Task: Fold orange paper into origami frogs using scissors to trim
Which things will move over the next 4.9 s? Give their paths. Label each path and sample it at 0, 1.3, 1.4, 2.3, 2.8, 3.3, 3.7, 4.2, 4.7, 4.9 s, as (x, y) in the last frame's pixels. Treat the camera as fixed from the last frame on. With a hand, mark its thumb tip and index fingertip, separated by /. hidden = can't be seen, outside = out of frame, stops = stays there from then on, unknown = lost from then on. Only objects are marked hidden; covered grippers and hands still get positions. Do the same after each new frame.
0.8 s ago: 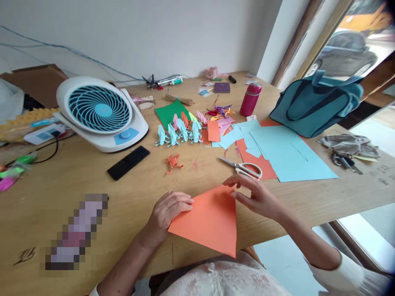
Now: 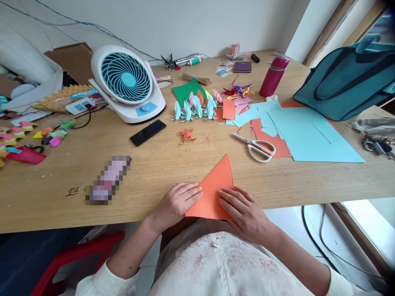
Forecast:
orange paper sheet: (214, 191) (217, 180) (217, 180) (217, 179) (217, 180) (218, 179) (217, 179) (219, 177) (216, 175) (213, 175)
left hand: (193, 200)/(206, 194) (199, 189)/(191, 194) (199, 188)/(193, 193) (203, 210)/(212, 197) (210, 225)/(214, 202) (212, 228)/(218, 203) (213, 228)/(218, 203) (216, 228)/(218, 201) (209, 215)/(216, 198) (211, 214)/(215, 192)
right hand: (227, 215)/(216, 200) (228, 185)/(223, 183) (228, 183)/(223, 180) (227, 179)/(224, 180) (227, 179)/(224, 180) (238, 180)/(229, 177) (243, 195)/(229, 192) (240, 193)/(228, 187) (239, 177)/(224, 170) (236, 174)/(219, 167)

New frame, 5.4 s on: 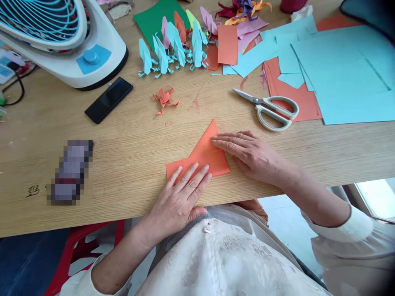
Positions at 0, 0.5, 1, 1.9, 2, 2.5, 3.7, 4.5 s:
right hand: (233, 153)/(210, 144) (234, 166)/(213, 158) (239, 176)/(219, 172) (251, 177)/(230, 165) (249, 179)/(228, 168) (244, 182)/(223, 175) (238, 185)/(221, 180) (239, 186)/(221, 181)

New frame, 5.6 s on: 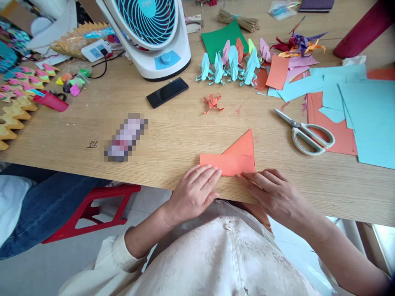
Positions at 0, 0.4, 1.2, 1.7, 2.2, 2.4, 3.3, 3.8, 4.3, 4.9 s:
orange paper sheet: (235, 159) (235, 159) (235, 159) (234, 159) (234, 159) (234, 159) (232, 157) (231, 147) (236, 143) (259, 122)
left hand: (220, 196)/(223, 173) (196, 168)/(199, 164) (201, 170)/(198, 174) (200, 171)/(198, 175) (194, 171)/(199, 171) (197, 182)/(211, 176) (211, 176)/(214, 172) (204, 153)/(207, 156) (224, 129)/(220, 134) (260, 90)/(253, 77)
right hand: (253, 189)/(239, 178) (252, 190)/(234, 175) (251, 187)/(232, 177) (247, 189)/(227, 179) (244, 189)/(224, 176) (244, 187)/(223, 177) (246, 175)/(239, 176) (237, 161)/(234, 153) (238, 131)/(230, 133) (272, 99)/(267, 116)

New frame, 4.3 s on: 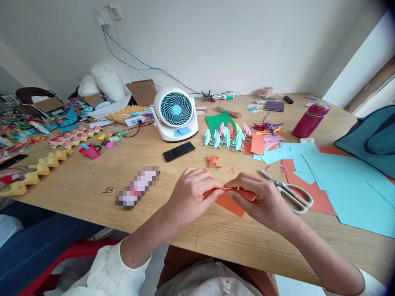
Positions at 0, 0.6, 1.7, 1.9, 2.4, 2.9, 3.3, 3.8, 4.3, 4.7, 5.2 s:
orange paper sheet: (231, 201) (244, 186) (239, 186) (238, 189) (238, 185) (237, 185) (237, 184) (232, 185) (233, 183) (231, 185) (225, 177)
left hand: (222, 189)/(220, 192) (241, 169)/(237, 159) (242, 170)/(240, 170) (241, 170)/(238, 171) (236, 160)/(235, 161) (235, 159)/(234, 159) (233, 157)/(232, 161) (229, 153)/(225, 161) (230, 158)/(228, 163) (232, 163)/(231, 168) (222, 152)/(218, 157)
right hand: (231, 191)/(226, 193) (250, 172)/(250, 182) (245, 172)/(245, 182) (244, 172)/(242, 178) (246, 170)/(246, 180) (246, 172)/(247, 182) (245, 172)/(246, 181) (241, 170)/(240, 177) (240, 170)/(239, 177) (236, 170)/(237, 176) (240, 171)/(240, 180)

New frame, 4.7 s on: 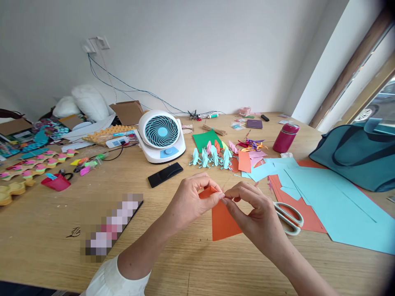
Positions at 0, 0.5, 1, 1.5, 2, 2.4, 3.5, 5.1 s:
orange paper sheet: (223, 219) (216, 209) (214, 206) (217, 203) (220, 192) (231, 190) (231, 231) (229, 232)
left hand: (222, 192)/(220, 197) (210, 181)/(206, 187) (201, 171)/(199, 178) (201, 168)/(201, 175) (201, 168)/(202, 173) (205, 178)/(207, 180) (230, 291)/(234, 246) (237, 290)/(231, 241)
right hand: (226, 200)/(227, 207) (231, 200)/(232, 210) (236, 199)/(244, 210) (240, 197)/(254, 210) (248, 189)/(247, 194) (252, 189)/(248, 185) (244, 263)/(237, 259) unknown

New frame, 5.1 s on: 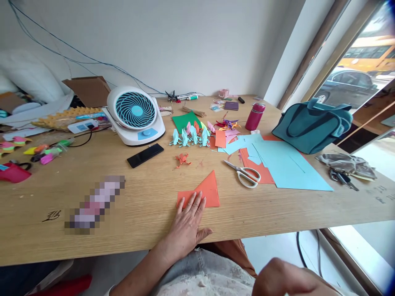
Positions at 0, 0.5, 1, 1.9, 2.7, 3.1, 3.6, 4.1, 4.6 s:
orange paper sheet: (204, 193) (204, 191) (201, 192) (200, 192) (200, 192) (201, 195) (205, 202) (208, 219) (208, 201)
left hand: (210, 229)/(206, 200) (207, 226)/(206, 200) (211, 227)/(205, 200) (199, 241)/(195, 207) (195, 241)/(192, 206) (187, 236)/(182, 207) (185, 236)/(179, 207) (176, 231)/(171, 205) (165, 213)/(171, 200)

